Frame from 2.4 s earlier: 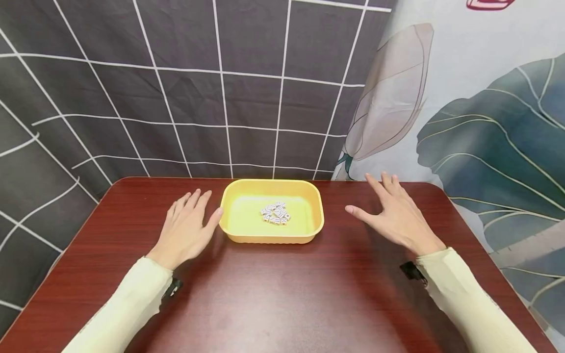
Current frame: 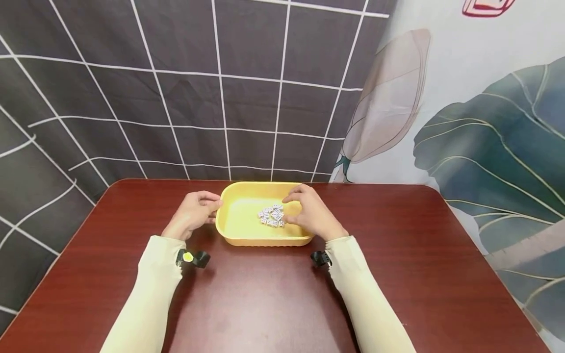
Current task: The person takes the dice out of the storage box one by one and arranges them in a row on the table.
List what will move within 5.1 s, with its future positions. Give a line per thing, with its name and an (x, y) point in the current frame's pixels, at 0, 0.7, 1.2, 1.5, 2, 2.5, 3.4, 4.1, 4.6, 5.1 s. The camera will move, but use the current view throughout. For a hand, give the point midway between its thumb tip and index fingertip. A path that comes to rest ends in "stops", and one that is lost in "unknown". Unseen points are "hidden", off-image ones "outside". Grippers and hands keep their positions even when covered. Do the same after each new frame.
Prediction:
small white die: hidden (285, 218) (285, 214) (288, 209) (301, 199) (320, 195) (331, 211) stops
right hand: (286, 211) (291, 221) (290, 218) (292, 213) (305, 203) (324, 199) (335, 213) (335, 208) (325, 195) (304, 198)

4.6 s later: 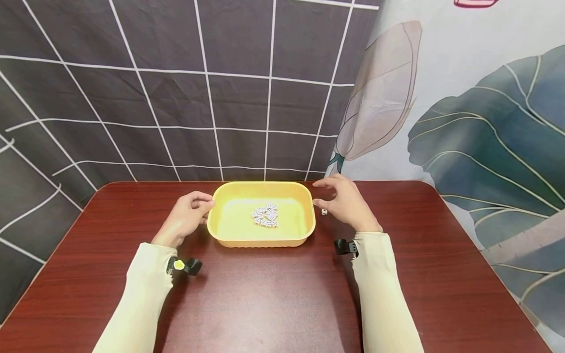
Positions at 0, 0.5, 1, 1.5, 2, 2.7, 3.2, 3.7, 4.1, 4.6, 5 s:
small white die: hidden hidden hidden hidden hidden hidden hidden (276, 216) (277, 215) (281, 208) (292, 202)
right hand: (318, 194) (297, 197) (283, 203) (279, 211) (279, 216) (278, 226) (282, 218) (283, 219) (283, 218) (286, 211) (298, 206)

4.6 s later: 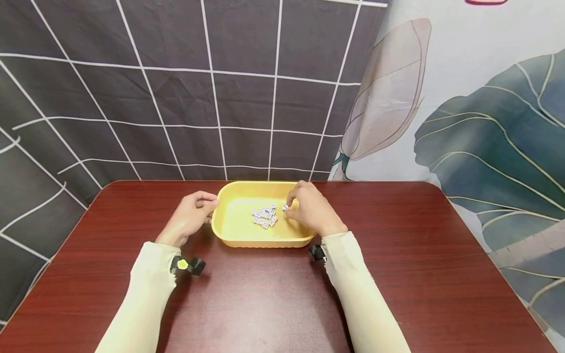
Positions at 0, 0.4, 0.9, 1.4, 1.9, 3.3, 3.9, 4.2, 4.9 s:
small white die: (285, 208) (297, 202) (314, 199) (329, 201) (338, 205) (335, 212) stops
right hand: (290, 211) (302, 206) (319, 202) (335, 204) (345, 208) (343, 208) (331, 196) (319, 195) (298, 201)

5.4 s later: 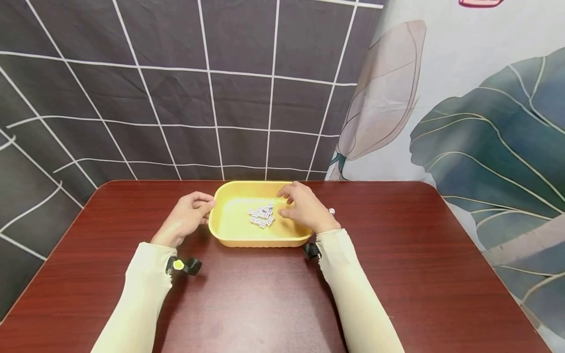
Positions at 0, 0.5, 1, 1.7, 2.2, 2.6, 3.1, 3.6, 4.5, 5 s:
small white die: hidden hidden (275, 212) (277, 211) (281, 206) (287, 202) (295, 196) (310, 194) (334, 199) (338, 205)
right hand: (281, 206) (277, 212) (280, 216) (282, 214) (285, 209) (291, 205) (300, 200) (316, 197) (341, 203) (344, 209)

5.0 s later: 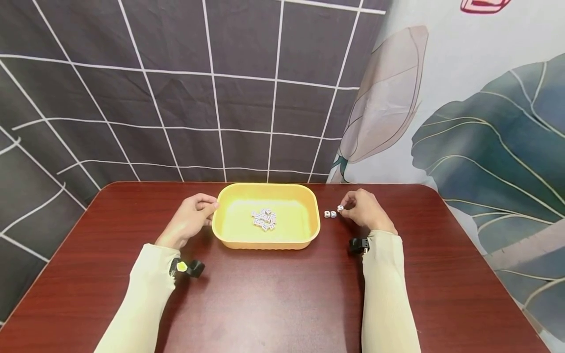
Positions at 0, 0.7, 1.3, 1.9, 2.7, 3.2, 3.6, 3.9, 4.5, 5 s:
right hand: (346, 211) (346, 217) (348, 213) (343, 200) (311, 194) (290, 203) (281, 213) (280, 219) stops

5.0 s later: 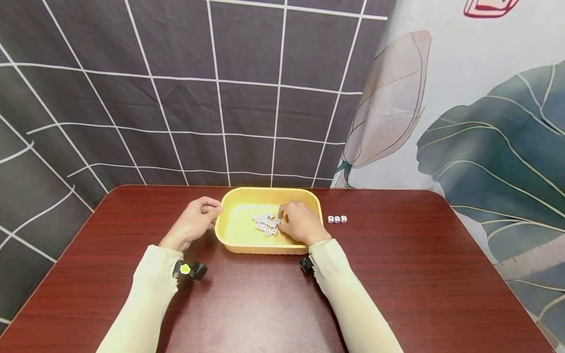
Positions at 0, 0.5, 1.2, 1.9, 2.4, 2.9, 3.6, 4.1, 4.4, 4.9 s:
small white die: (278, 222) (279, 220) (284, 213) (296, 206) (309, 201) (323, 199) (341, 200) (350, 206) (353, 211) (350, 219)
right hand: (282, 225) (285, 225) (289, 217) (301, 211) (314, 206) (328, 203) (348, 203) (356, 209) (358, 215) (358, 222)

